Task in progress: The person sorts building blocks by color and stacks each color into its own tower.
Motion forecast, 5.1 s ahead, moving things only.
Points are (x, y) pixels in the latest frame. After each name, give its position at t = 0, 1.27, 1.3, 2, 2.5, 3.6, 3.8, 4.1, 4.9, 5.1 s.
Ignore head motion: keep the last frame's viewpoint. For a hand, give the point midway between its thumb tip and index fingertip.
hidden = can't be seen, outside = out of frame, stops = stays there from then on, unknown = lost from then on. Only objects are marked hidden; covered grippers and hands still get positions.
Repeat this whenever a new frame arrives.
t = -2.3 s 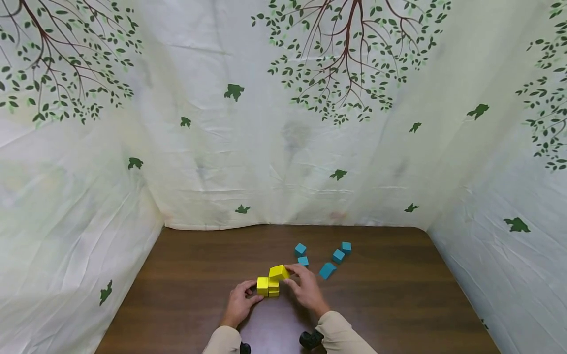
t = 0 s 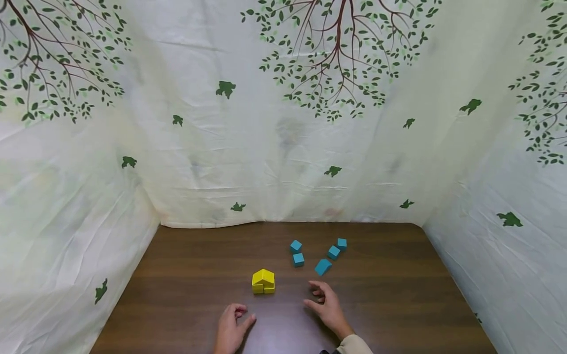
blue cube: (299, 260) (299, 260) (299, 260) (300, 257) (303, 264) (308, 284) stops
left hand: (243, 311) (298, 272) (298, 271) (294, 262) (294, 265) (298, 283) stops
right hand: (298, 289) (304, 263) (304, 262) (295, 257) (298, 263) (302, 283) stops

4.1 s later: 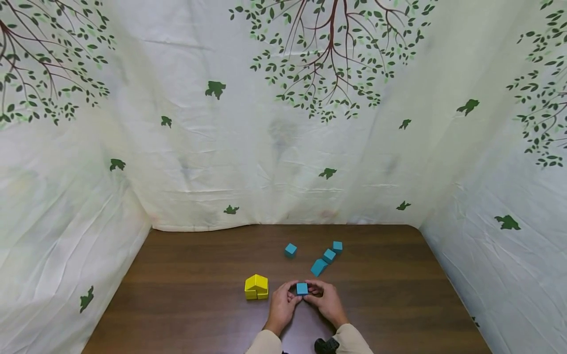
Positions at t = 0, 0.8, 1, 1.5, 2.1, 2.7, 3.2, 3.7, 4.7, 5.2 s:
blue cube: (330, 256) (330, 256) (330, 256) (330, 256) (330, 256) (329, 256) (329, 256) (331, 259) (334, 272) (319, 287)
right hand: (296, 289) (295, 288) (295, 289) (299, 287) (325, 258) (323, 255) (321, 256) (325, 259) (328, 273) (313, 286)

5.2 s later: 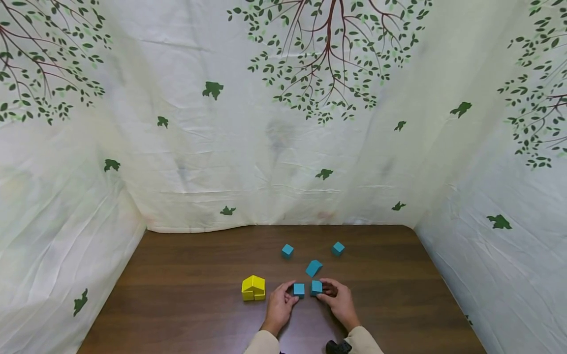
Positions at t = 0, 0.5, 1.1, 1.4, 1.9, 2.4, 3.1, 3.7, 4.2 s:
blue cube: (338, 248) (338, 248) (338, 248) (338, 248) (338, 248) (338, 248) (338, 247) (337, 260) (333, 273)
right hand: (310, 286) (303, 290) (303, 289) (308, 286) (339, 262) (335, 250) (331, 250) (330, 262) (325, 273)

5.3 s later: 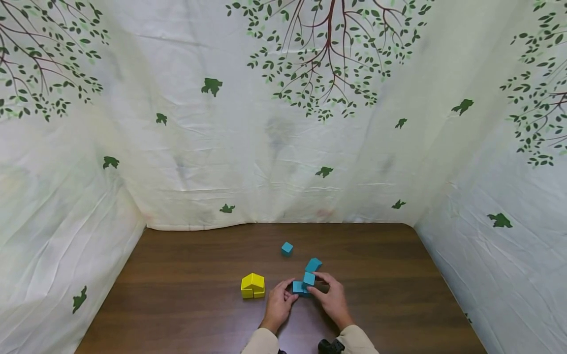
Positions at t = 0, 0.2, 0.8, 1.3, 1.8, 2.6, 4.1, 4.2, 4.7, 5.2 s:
blue cube: (308, 279) (305, 281) (299, 282) stops
right hand: (301, 279) (298, 280) (293, 281) (292, 282) (292, 282) (313, 251) (280, 253) (281, 254) (282, 249) (289, 245)

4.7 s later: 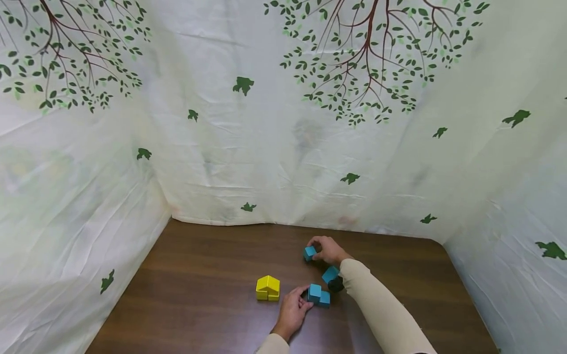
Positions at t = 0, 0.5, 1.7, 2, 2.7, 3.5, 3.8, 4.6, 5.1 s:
blue cube: (309, 253) (318, 251) (338, 280) (336, 288) (330, 294) stops
right hand: (301, 253) (309, 250) (330, 277) (328, 284) (322, 291) (320, 290) (322, 291) (334, 274) (325, 272)

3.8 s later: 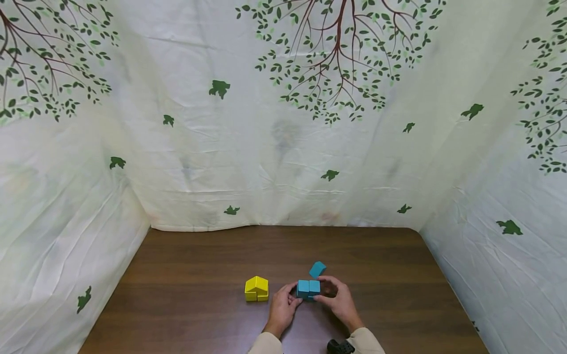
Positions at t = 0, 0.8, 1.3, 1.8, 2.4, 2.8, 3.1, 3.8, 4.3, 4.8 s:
blue triangular block: (317, 268) (317, 268) (317, 268) (318, 271) (326, 273) (329, 277) (331, 278) (318, 279) (310, 283) (310, 283)
right hand: (308, 286) (319, 269) (310, 268) (310, 270) (320, 273) (322, 277) (324, 278) (312, 277) (304, 282) (304, 283)

